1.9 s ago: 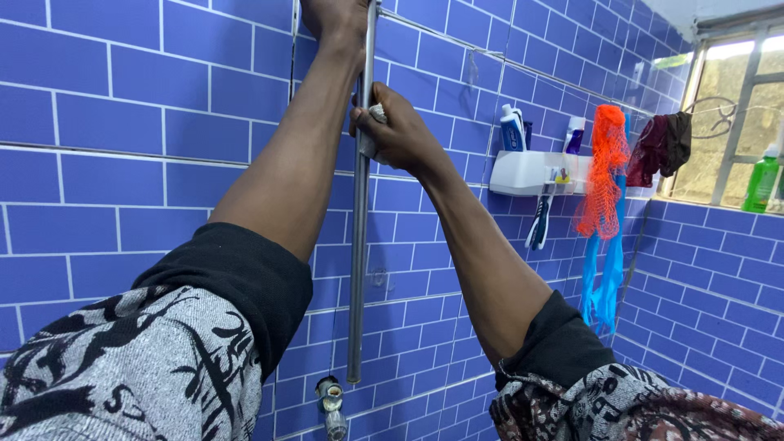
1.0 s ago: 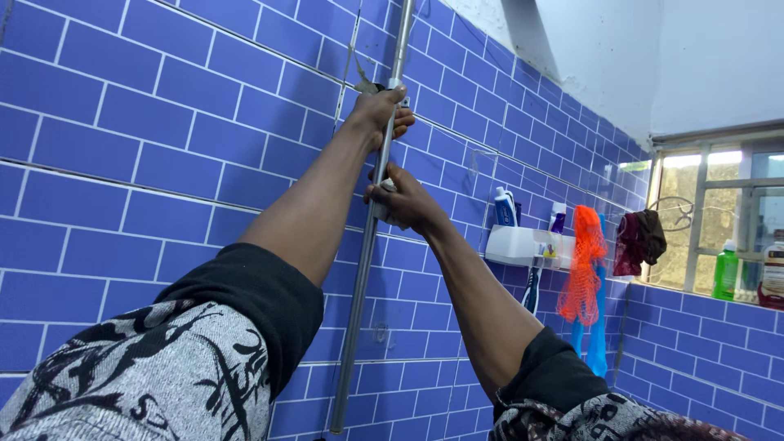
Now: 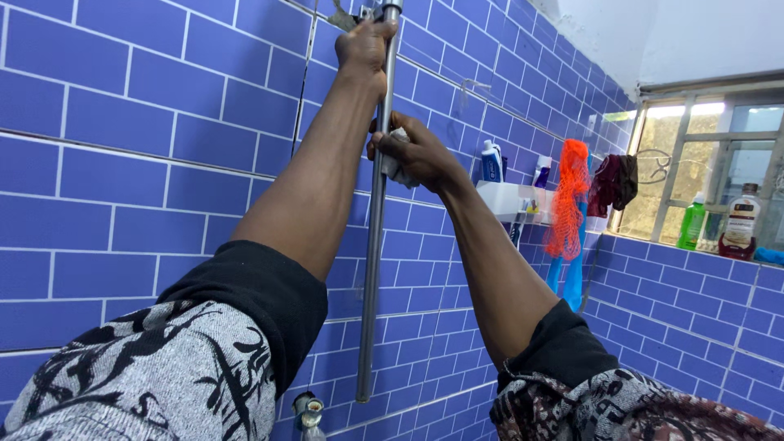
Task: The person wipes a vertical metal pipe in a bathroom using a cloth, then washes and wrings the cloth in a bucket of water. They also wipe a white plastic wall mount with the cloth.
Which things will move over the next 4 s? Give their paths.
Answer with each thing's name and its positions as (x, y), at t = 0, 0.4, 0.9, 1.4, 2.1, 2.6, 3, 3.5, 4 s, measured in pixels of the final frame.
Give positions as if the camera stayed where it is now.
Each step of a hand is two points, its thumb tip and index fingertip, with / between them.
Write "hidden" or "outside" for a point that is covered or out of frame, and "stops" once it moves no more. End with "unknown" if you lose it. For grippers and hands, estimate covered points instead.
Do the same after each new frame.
long metal shower pipe: (377, 196) (379, 194) (374, 198) (376, 213) (382, 218) (339, 358) (366, 266) (352, 342) (378, 231)
crumpled white cloth: (397, 157) (392, 157) (393, 165) (396, 166) (400, 170) (398, 185) (393, 181) (395, 193) (387, 179)
left hand: (394, 27)/(385, 20) (402, 47)/(389, 21) (401, 58)/(398, 39) (401, 63)/(386, 29) (399, 53)/(390, 38) (400, 31)/(396, 36) (408, 33)/(396, 48) (401, 42)/(384, 37) (400, 36)/(376, 54)
right hand: (372, 135)/(371, 135) (375, 139)/(374, 146) (373, 158)/(373, 147) (377, 154)/(374, 147) (381, 155)/(376, 157) (375, 151)/(370, 158) (373, 153)/(366, 151) (374, 158)/(371, 162) (374, 160)/(372, 161)

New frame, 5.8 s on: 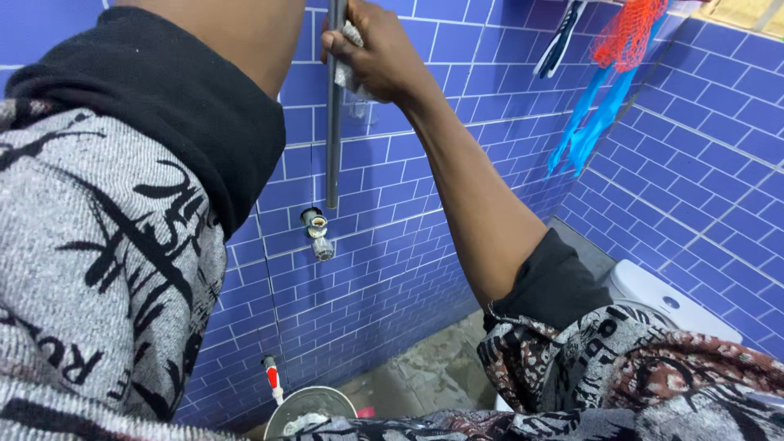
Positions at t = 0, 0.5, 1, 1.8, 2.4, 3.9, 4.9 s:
long metal shower pipe: (334, 104) (313, 88) (323, 68) (323, 99) (332, 75) (329, 147) (335, 123)
crumpled white cloth: (349, 61) (326, 108) (331, 117) (335, 82) (340, 137) (341, 151) (348, 180)
right hand: (318, 35)/(331, 37) (300, 88)/(311, 84) (310, 100)/(314, 90) (317, 68)/(324, 53) (318, 123)/(321, 105) (325, 139)/(324, 132) (331, 179)/(332, 160)

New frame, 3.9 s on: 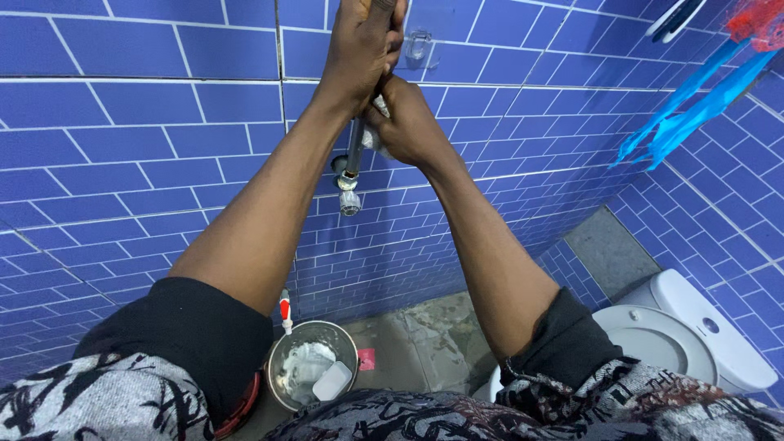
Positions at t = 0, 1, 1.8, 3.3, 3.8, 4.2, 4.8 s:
long metal shower pipe: (360, 120) (367, 103) (370, 118) (386, 73) (386, 86) (380, 96) (383, 85)
crumpled white cloth: (376, 123) (378, 154) (371, 189) (418, 227) (417, 217) (401, 202) (375, 192)
left hand: outside/(394, 29) outside/(383, 43) outside/(394, 46) (415, 82)/(393, 119) (413, 98)/(397, 128) (411, 101)/(389, 128) (404, 107)/(390, 125)
right hand: (359, 106)/(361, 95) (359, 151)/(365, 126) (346, 190)/(356, 177) (401, 221)/(401, 204) (402, 199)/(402, 193) (413, 195)/(411, 185) (375, 190)/(374, 176)

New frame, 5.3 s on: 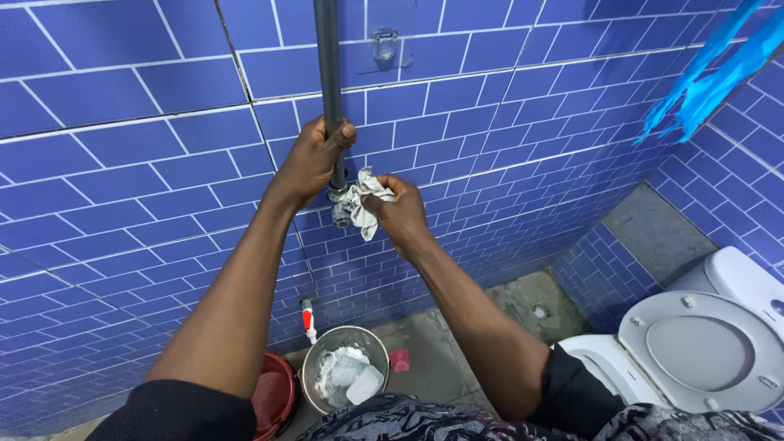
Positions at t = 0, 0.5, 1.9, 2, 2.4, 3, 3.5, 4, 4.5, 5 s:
long metal shower pipe: (331, 93) (331, 90) (336, 79) (335, 78) (332, 74) (332, 78) (337, 84) (336, 74) stops
crumpled white cloth: (365, 201) (370, 188) (352, 148) (351, 148) (352, 149) (372, 160) (368, 167) (391, 185) (396, 221) (425, 272)
left hand: (353, 123)/(349, 142) (346, 126)/(348, 143) (344, 172)/(334, 159) (344, 172)/(334, 161) (342, 171)/(333, 159) (334, 176)/(330, 164) (337, 187)/(325, 167) (316, 204)/(303, 179) (301, 236)/(298, 218) (308, 278)/(308, 260)
right hand: (361, 199)/(360, 187) (373, 181)/(367, 161) (335, 115)/(337, 117) (335, 116)/(335, 117) (337, 119)/(336, 118) (356, 133)/(354, 126) (353, 147)/(347, 133) (382, 157)/(376, 152) (387, 194)/(382, 192) (420, 245)/(417, 244)

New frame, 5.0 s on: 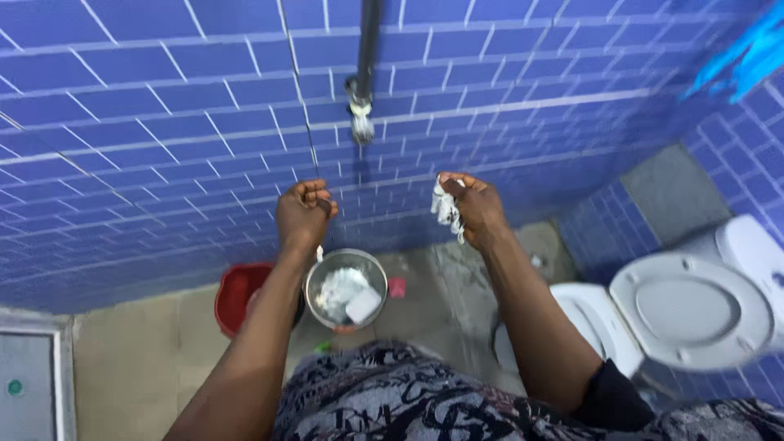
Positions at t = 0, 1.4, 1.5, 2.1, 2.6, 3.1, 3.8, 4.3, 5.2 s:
crumpled white cloth: (447, 207) (480, 310) (460, 303) (168, 407) outside outside outside outside hidden
left hand: (326, 200)/(326, 183) (357, 263)/(359, 252) (348, 265)/(348, 254) (202, 389)/(161, 381) outside outside outside (218, 401)/(224, 396) (330, 275)/(355, 271)
right hand: (444, 179)/(440, 178) (479, 287)/(475, 286) (459, 279)/(457, 278) (191, 357)/(188, 357) outside outside outside (304, 359)/(297, 369) (429, 273)/(437, 280)

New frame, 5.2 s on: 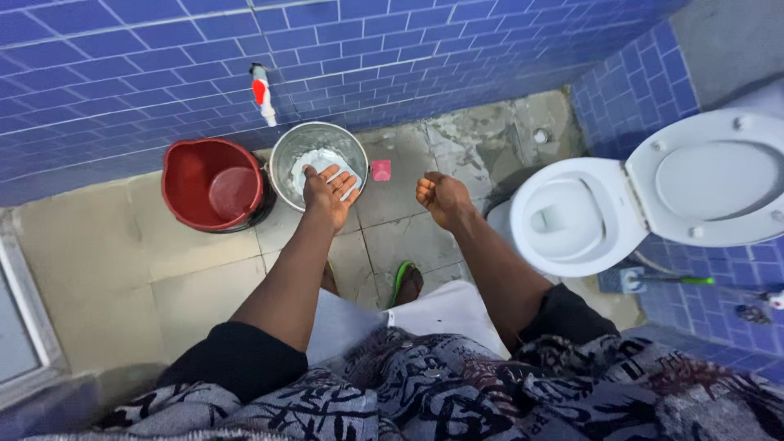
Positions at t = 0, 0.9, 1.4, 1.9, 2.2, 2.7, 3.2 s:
pink air freshener packet: (381, 170) (381, 170) (396, 178) (396, 184) (408, 174) (400, 115) (376, 39)
left hand: (306, 169)/(338, 167) (386, 209)/(381, 203) (382, 213)/(380, 208) (385, 208)/(388, 209) (389, 184)/(393, 188) (391, 120)/(391, 112) (364, 55)/(356, 45)
right hand: (426, 172)/(435, 181) (392, 186)/(396, 186) (389, 183)/(408, 179) (396, 184)/(399, 180) (407, 178)/(412, 158) (417, 85)/(407, 85) outside

